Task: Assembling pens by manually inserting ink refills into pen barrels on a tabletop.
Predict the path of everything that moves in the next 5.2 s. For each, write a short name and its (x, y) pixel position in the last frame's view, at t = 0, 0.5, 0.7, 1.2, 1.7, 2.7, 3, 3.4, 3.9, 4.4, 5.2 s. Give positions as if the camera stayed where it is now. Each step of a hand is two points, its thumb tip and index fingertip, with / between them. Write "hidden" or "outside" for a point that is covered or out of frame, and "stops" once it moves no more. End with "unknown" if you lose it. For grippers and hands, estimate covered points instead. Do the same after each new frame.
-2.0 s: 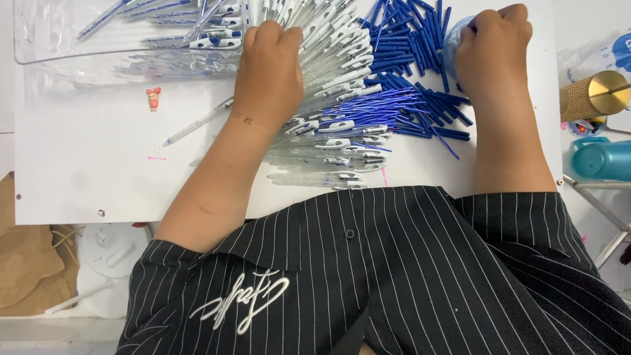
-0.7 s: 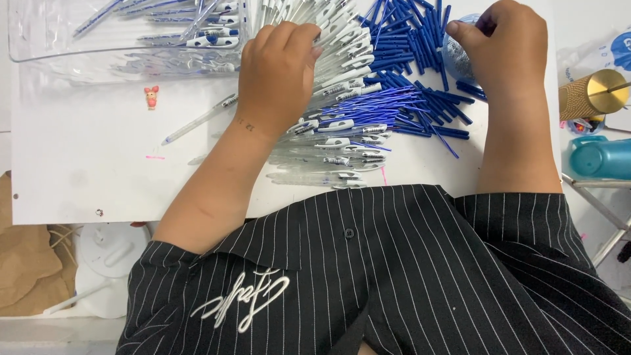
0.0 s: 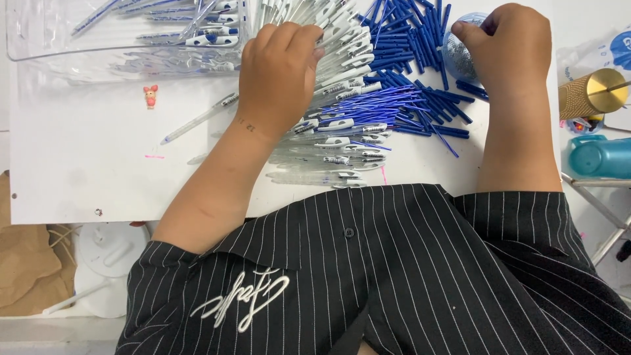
clear pen barrel with white grip: hidden hidden hidden hidden hidden (345, 54) (354, 64) (357, 68) (354, 61) (347, 50) (355, 63)
thin blue ink refill: hidden hidden hidden hidden hidden hidden hidden hidden hidden (438, 43) (424, 53)
left hand: (313, 52)/(319, 41) (309, 55)/(324, 44) (314, 54)/(329, 43) (324, 56)/(329, 40) (326, 54)/(330, 36) (333, 62)/(347, 50) (338, 69)/(354, 60) (344, 72)/(355, 66) (336, 67)/(351, 62) (334, 60)/(346, 47) (338, 73)/(351, 65)
right hand: (458, 23)/(488, 53) (479, 32)/(472, 19) (489, 31)/(464, 25) (487, 43)/(469, 17) (474, 32)/(472, 39) (439, 29)/(439, 23) (403, 56)/(400, 51) (389, 67)/(385, 58) (393, 98)/(390, 91) (449, 33)/(467, 36) (434, 47)/(453, 52)

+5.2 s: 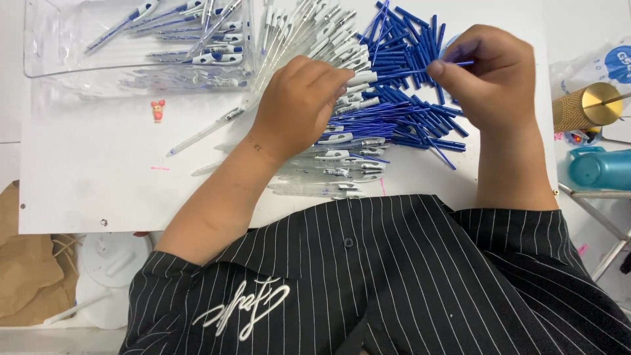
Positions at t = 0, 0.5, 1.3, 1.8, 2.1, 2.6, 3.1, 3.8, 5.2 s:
clear pen barrel with white grip: (353, 79) (352, 73) (350, 73) (349, 72) (349, 72) (357, 88) (356, 87) (338, 69) hidden
short dark blue pen plunger: hidden hidden hidden (414, 61) (400, 68) (393, 81) (391, 82) hidden hidden
left hand: (337, 88)/(349, 81) (329, 85)/(347, 71) (330, 84)/(346, 73) (320, 85)/(342, 72) (321, 86)/(343, 70) (354, 106)/(362, 60) (352, 101)/(356, 61) (325, 68)/(341, 48) (266, 108)/(270, 67)
right hand: (428, 64)/(447, 69) (412, 86)/(418, 82) (449, 53)/(452, 53) (437, 58)/(440, 53) (426, 64)/(426, 65) (405, 79)/(403, 78) (396, 83)/(394, 78) (426, 53)/(398, 61) (457, 53)/(465, 49)

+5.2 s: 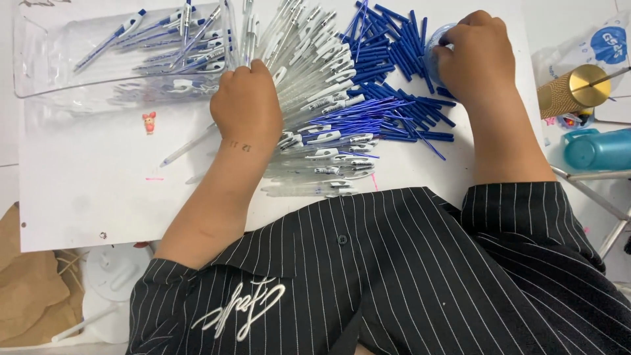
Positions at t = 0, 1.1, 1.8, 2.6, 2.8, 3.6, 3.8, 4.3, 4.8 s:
clear pen barrel with white grip: hidden hidden (345, 75) (332, 64) (340, 71) (336, 64) (338, 67) (344, 77) (342, 75)
thin blue ink refill: hidden hidden hidden hidden hidden (455, 35) (457, 33) (395, 65) hidden
left hand: (253, 114)/(255, 73) (286, 79)/(296, 60) (320, 91)/(337, 74) (313, 79)/(322, 77) (318, 87)/(325, 86) (318, 82)/(325, 73) (320, 83)/(327, 75) (326, 90)/(333, 87) (323, 88)/(326, 88)
right hand: (438, 47)/(446, 43) (434, 40)/(431, 37) (392, 69)/(390, 61) (381, 121)/(379, 105) (383, 117)/(381, 110) outside/(515, 16) outside/(522, 18) (438, 45)/(426, 37) (428, 102)/(423, 91)

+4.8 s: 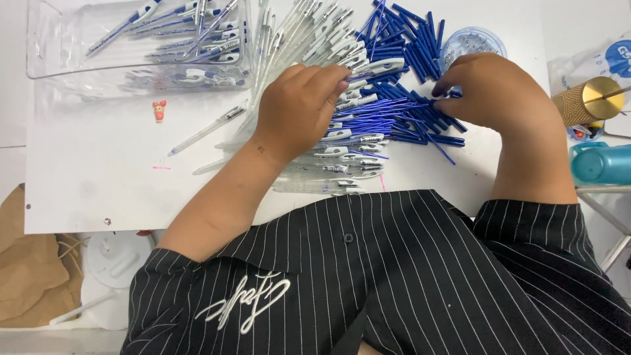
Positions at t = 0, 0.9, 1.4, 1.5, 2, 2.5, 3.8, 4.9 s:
clear pen barrel with white grip: (360, 72) (363, 75) (362, 87) (363, 88) (361, 82) (361, 84) hidden hidden
short dark blue pen plunger: (453, 95) (431, 67) (409, 82) (410, 83) (419, 73) (410, 76) hidden hidden
left hand: (340, 84)/(343, 84) (343, 88)/(350, 82) (345, 93)/(349, 91) (345, 95)/(350, 91) (343, 91)/(348, 86) (344, 93)/(351, 88) (235, 20)/(248, 8) (324, 98)/(320, 95)
right hand: (442, 104)/(437, 93) (423, 71)/(422, 63) (406, 86)/(403, 76) (406, 87)/(403, 76) (416, 79)/(414, 48) (411, 77)/(409, 79) (482, 20)/(469, 14) (463, 47)/(462, 33)

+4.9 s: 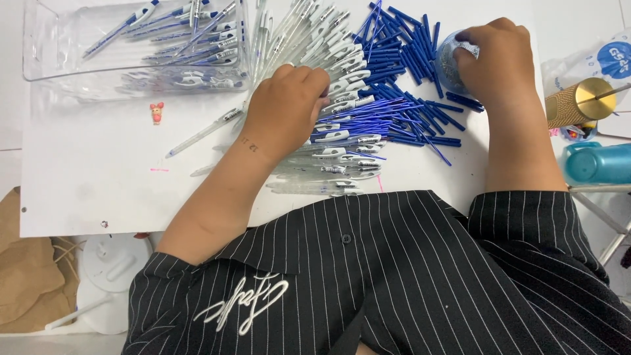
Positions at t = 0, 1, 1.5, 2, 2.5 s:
clear pen barrel with white grip: hidden (334, 80) (353, 87) (355, 93) (343, 70)
left hand: (322, 99)/(318, 96) (324, 91)/(333, 83) (322, 100)/(353, 78) (330, 103)/(357, 84) (321, 90)/(340, 76)
right hand: (459, 49)/(458, 35) (467, 35)/(463, 32) (392, 85)/(389, 80) (384, 89)/(381, 84) (395, 111)/(393, 99)

